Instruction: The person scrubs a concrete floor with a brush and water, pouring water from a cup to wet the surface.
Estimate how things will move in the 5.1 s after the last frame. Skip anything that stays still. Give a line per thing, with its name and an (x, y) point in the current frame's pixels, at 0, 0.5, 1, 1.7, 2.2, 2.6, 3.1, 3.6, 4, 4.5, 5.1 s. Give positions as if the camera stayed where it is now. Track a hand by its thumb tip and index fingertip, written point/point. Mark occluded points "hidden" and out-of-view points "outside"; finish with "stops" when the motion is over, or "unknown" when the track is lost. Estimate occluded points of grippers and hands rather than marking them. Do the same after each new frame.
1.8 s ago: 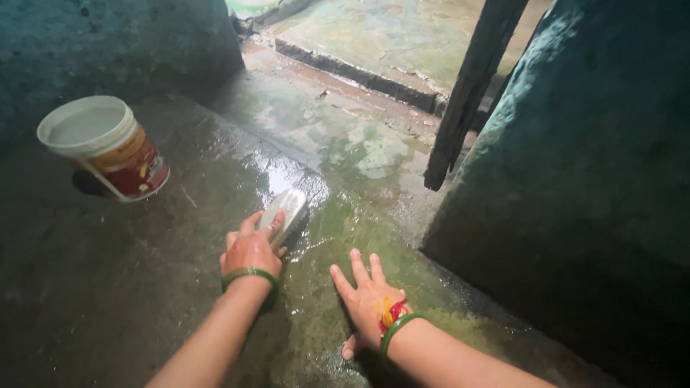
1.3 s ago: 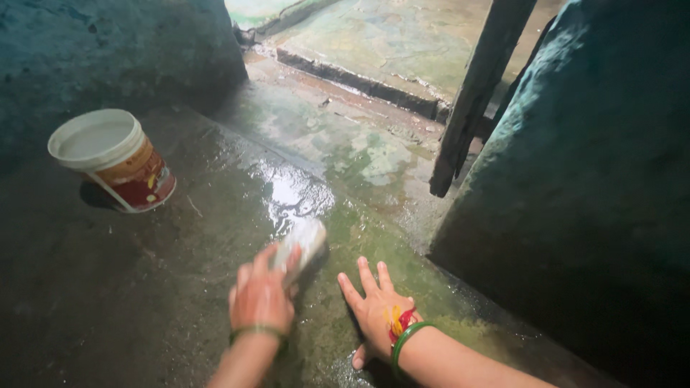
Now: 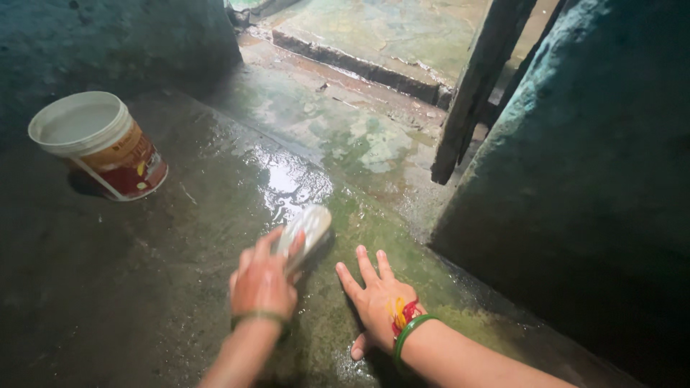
white oval scrub brush: (300, 239) (300, 293) (301, 267) (299, 286) (310, 259) (308, 211) (309, 194) (263, 200) (241, 214) (223, 219) (226, 235)
left hand: (290, 282)/(303, 235) (288, 342)/(307, 284) (291, 312)/(306, 260) (294, 329)/(306, 273) (306, 307)/(314, 250) (304, 249)/(312, 206) (316, 240)/(315, 196) (284, 231)/(267, 188) (257, 247)/(248, 211) (238, 252)/(230, 213) (243, 261)/(222, 227)
right hand: (359, 361)/(340, 262) (357, 359)/(338, 260) (354, 357)/(337, 259) (355, 360)/(337, 261) (355, 313)/(347, 223) (356, 302)/(346, 229) (355, 300)/(346, 229) (352, 297)/(345, 230) (349, 280)/(340, 232) (345, 293)/(340, 233) (347, 319)/(341, 241)

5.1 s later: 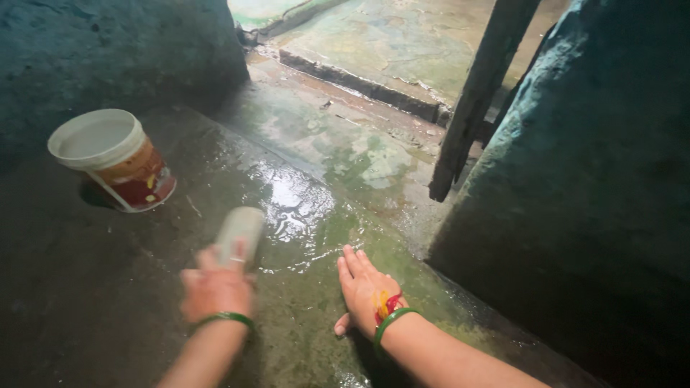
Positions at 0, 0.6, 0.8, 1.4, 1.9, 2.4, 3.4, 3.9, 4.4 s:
white oval scrub brush: (234, 247) (216, 251) (319, 269) (300, 278) (228, 264) (319, 309) (457, 357) (294, 322) (342, 328)
left hand: (249, 272)/(231, 239) (230, 263)/(193, 253) (302, 308)/(319, 265) (299, 321)/(299, 273) (245, 299)/(235, 257) (232, 309)/(224, 263) (238, 297)/(234, 254) stops
right hand: (344, 332)/(341, 256) (339, 342)/(344, 260) (337, 342)/(347, 260) (337, 342)/(346, 260) (336, 343)/(345, 259) (295, 298)/(338, 251) (426, 340)/(444, 317) (267, 328)/(291, 287) (320, 326)/(342, 305)

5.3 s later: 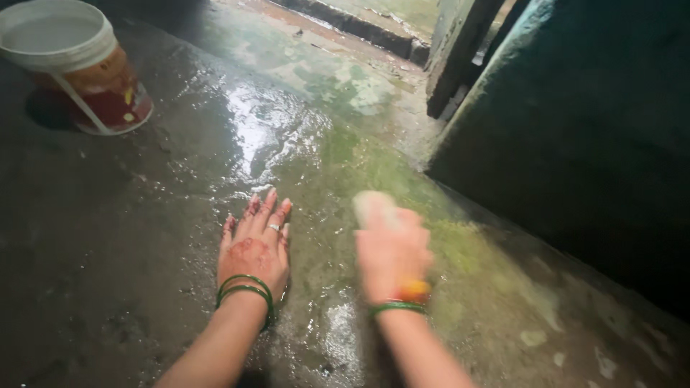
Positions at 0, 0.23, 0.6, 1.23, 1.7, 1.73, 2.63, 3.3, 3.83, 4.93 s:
white oval scrub brush: (383, 232) (563, 302) (320, 226) (430, 241) (518, 268) (545, 281) (581, 310) (596, 299) (361, 227) (564, 283)
right hand: (368, 240)/(383, 217) (523, 279)/(546, 278) (312, 227)/(331, 198) (410, 239)/(429, 226) (490, 257)/(513, 255) (516, 263)/(539, 267) (550, 296)/(575, 303) (547, 280)/(570, 292) (343, 237)/(354, 209) (538, 271)/(565, 290)

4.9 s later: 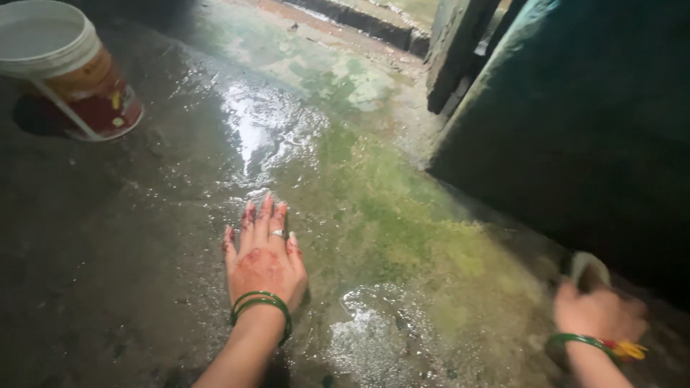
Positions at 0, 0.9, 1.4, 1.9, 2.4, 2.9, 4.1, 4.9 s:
white oval scrub brush: (592, 291) (467, 239) (539, 266) (330, 245) (493, 264) (532, 270) (378, 235) (474, 266)
left hand: (287, 242)/(277, 203) (285, 243)/(277, 202) (284, 246)/(277, 204) (293, 249)/(285, 210) (295, 245)/(289, 208) (304, 244)/(299, 208) (299, 240)/(293, 203) (332, 263)/(318, 223)
right hand: (562, 278)/(593, 298) (444, 241)/(463, 236) (509, 261)/(529, 263) (312, 252)/(329, 218) (469, 262)/(488, 253) (507, 272)/(530, 256) (357, 240)/(372, 220) (448, 263)/(468, 238)

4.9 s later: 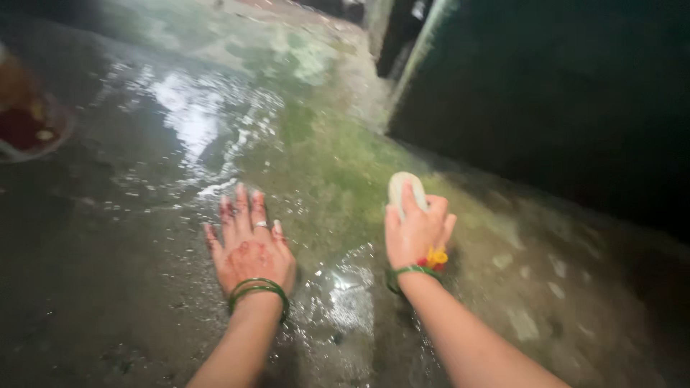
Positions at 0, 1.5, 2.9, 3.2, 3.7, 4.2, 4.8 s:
white oval scrub brush: (413, 209) (518, 234) (413, 202) (422, 208) (465, 212) (296, 203) (367, 197)
left hand: (275, 230)/(254, 193) (238, 223)/(216, 187) (230, 219)/(207, 188) stops
right hand: (390, 211)/(404, 184) (491, 227)/(516, 211) (391, 214)/(406, 193) (397, 216)/(416, 194) (440, 219)/(456, 189) (276, 218)/(281, 182) (341, 207)/(357, 179)

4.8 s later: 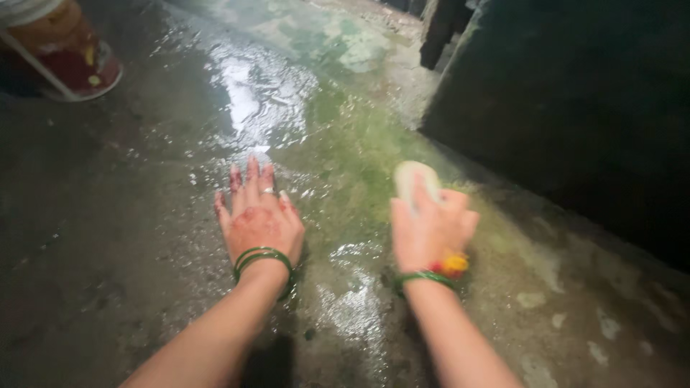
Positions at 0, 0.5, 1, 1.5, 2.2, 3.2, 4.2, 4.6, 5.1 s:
white oval scrub brush: (424, 202) (605, 275) (359, 195) (486, 214) (575, 260) (377, 177) (423, 177) (554, 234) (519, 214)
left hand: (280, 201)/(262, 165) (287, 197)/(269, 161) (286, 195)/(269, 161) (284, 193)/(267, 156) (287, 198)/(269, 159) (295, 196)/(277, 161) (288, 196)/(272, 161) (285, 193)/(268, 156) (290, 200)/(272, 163)
right hand: (393, 207)/(416, 180) (568, 261)/(597, 258) (335, 206)/(347, 172) (456, 219)/(479, 198) (541, 247)/(571, 241) (355, 185)/(354, 161) (421, 185)/(404, 167) (539, 241)/(545, 217) (512, 220)/(507, 193)

